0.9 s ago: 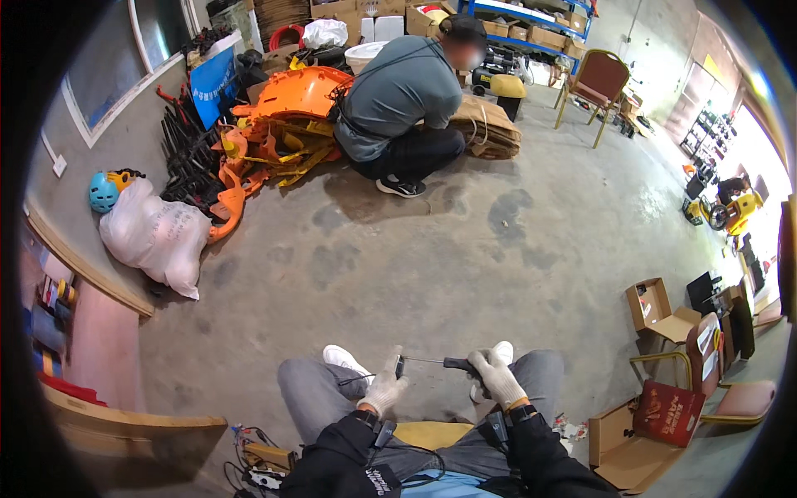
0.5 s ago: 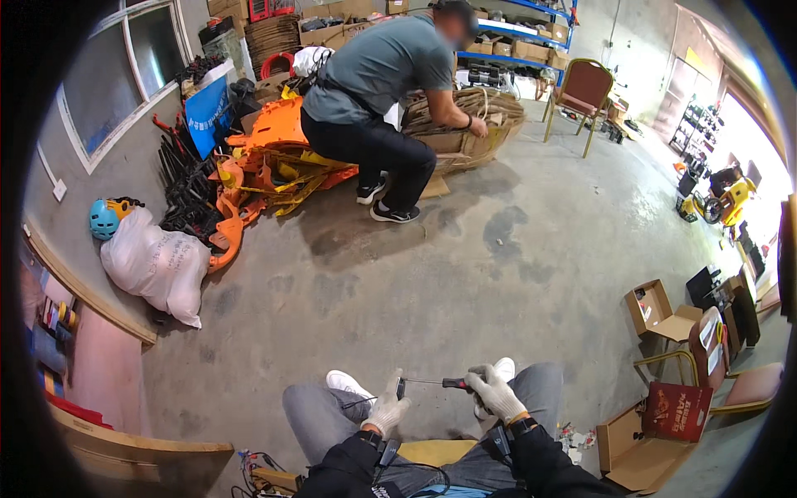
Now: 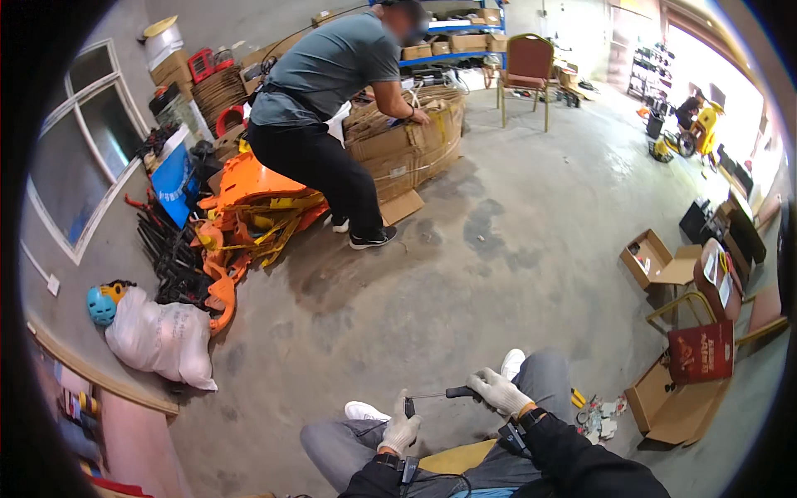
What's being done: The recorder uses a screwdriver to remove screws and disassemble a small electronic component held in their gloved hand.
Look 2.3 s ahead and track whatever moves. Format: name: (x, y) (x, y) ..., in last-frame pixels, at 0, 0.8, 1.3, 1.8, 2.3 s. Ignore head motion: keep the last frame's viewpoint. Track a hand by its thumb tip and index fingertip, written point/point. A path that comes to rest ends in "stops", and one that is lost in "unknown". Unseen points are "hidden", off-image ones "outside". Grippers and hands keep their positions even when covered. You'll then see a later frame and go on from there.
black-handled screwdriver: (455, 392) (453, 391) (454, 391) (460, 386) (474, 373)
left hand: (417, 419)/(399, 393) (416, 419)/(401, 395) (418, 419)/(403, 394) (410, 412)/(395, 404) (416, 397)/(413, 394)
right hand: (469, 389)/(475, 382) (468, 395)/(468, 380) (469, 395)/(469, 380) (475, 386)/(476, 379) (485, 367)/(482, 380)

